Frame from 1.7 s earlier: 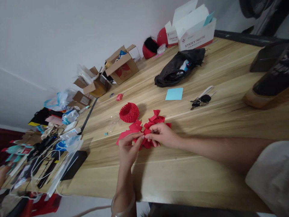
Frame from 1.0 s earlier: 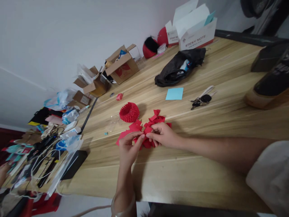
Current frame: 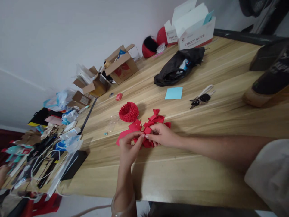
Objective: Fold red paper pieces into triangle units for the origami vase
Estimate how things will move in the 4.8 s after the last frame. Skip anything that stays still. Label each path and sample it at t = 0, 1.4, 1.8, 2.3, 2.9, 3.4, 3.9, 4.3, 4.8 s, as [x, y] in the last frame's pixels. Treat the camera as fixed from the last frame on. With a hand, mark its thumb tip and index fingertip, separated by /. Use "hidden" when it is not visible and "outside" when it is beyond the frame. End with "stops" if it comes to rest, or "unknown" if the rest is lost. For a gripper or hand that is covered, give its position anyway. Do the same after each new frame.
left hand: [144, 136]/[144, 134] [143, 136]/[143, 133] [145, 136]/[138, 130] [144, 136]/[138, 128] [141, 136]/[141, 134] [141, 135]/[140, 134] [140, 135]/[140, 134] [143, 137]/[141, 135] [140, 133]/[136, 130]
right hand: [143, 137]/[148, 140] [142, 137]/[149, 141] [145, 135]/[149, 138] [145, 137]/[148, 139] [146, 133]/[148, 134] [147, 131]/[148, 133] [144, 135]/[146, 139] [143, 140]/[145, 136] [145, 134]/[146, 133]

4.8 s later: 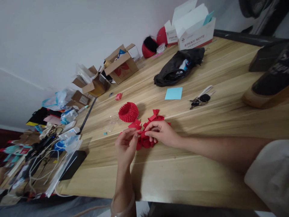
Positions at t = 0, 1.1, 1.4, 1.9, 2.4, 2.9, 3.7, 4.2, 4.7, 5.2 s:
left hand: [139, 133]/[136, 130] [141, 135]/[139, 133] [141, 136]/[139, 134] [140, 135]/[137, 135] [139, 135]/[134, 136] [139, 135]/[134, 138] [142, 137]/[142, 137] [143, 137]/[142, 137] [143, 138]/[143, 139] [144, 138]/[144, 140]
right hand: [144, 134]/[146, 133] [143, 138]/[146, 134] [143, 136]/[146, 136] [143, 134]/[146, 134] [143, 134]/[146, 133] [144, 134]/[146, 133] [142, 136]/[143, 135] [142, 138]/[143, 137] [144, 140]/[144, 139] [144, 141]/[144, 140]

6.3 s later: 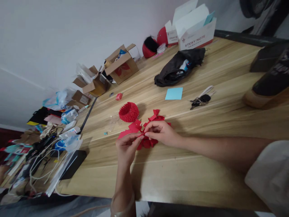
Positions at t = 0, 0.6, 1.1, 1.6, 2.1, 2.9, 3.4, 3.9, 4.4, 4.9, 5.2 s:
small red paper piece: [144, 134] [144, 134] [146, 128] [146, 125] hidden hidden hidden hidden hidden hidden hidden
small red paper piece: hidden hidden hidden hidden [128, 130] [127, 131] [128, 132] [126, 133] [122, 129] [140, 136] [144, 138]
stack of flat red paper sheets: [124, 134] [124, 134] [124, 134] [125, 137] [121, 136] [125, 138] [116, 144] stops
left hand: [143, 137]/[142, 134] [143, 137]/[142, 134] [112, 132]/[117, 131] [130, 139]/[126, 134] [133, 137]/[135, 130] [125, 135]/[126, 135] [123, 135]/[123, 135] [120, 134]/[120, 133] [121, 132]/[119, 133] [135, 135]/[131, 136] [142, 140]/[140, 135]
right hand: [145, 135]/[145, 134] [144, 137]/[144, 135] [147, 128]/[149, 131] [147, 125]/[156, 129] [145, 140]/[153, 143] [148, 162]/[156, 160] [147, 160]/[155, 159] [147, 158]/[155, 159] [146, 156]/[155, 157] [145, 135]/[146, 135] [145, 132]/[147, 134]

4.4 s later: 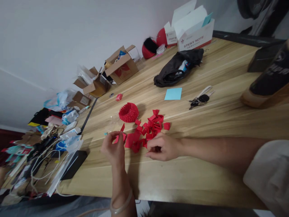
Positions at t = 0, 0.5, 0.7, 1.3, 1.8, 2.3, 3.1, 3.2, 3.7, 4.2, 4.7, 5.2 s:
small red paper piece: [122, 129] [140, 136] [144, 138] [141, 135] [144, 135] [144, 137] [145, 137] [145, 137] [144, 138] [144, 138] [143, 137] [144, 132]
left hand: [121, 132]/[119, 133] [135, 135]/[131, 136] [142, 140]/[140, 135] [140, 138]/[139, 136] [143, 141]/[142, 137] [142, 138]/[141, 137] [143, 138]/[141, 133] stops
right hand: [146, 155]/[154, 157] [144, 135]/[146, 135] [144, 133]/[146, 134] [141, 139]/[145, 140] [141, 140]/[148, 138] [141, 137]/[146, 138] [143, 133]/[147, 138] [142, 133]/[147, 138] [143, 132]/[147, 137] [144, 130]/[148, 135] [141, 137]/[147, 139] [143, 132]/[150, 137]

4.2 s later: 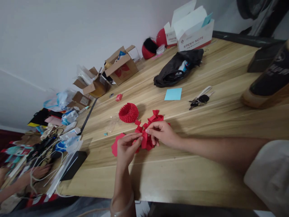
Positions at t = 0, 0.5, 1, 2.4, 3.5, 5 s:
small red paper piece: [144, 138] [143, 137] [144, 133] [140, 132] [142, 137] [141, 136]
left hand: [143, 139]/[143, 134] [141, 138]/[140, 134] [143, 138]/[143, 134] [142, 138]/[132, 129] [141, 137]/[141, 136] [140, 138]/[139, 132]
right hand: [144, 131]/[148, 135] [141, 137]/[147, 140] [143, 133]/[150, 138] [143, 137]/[147, 140] [143, 139]/[145, 142] [142, 136]/[144, 136]

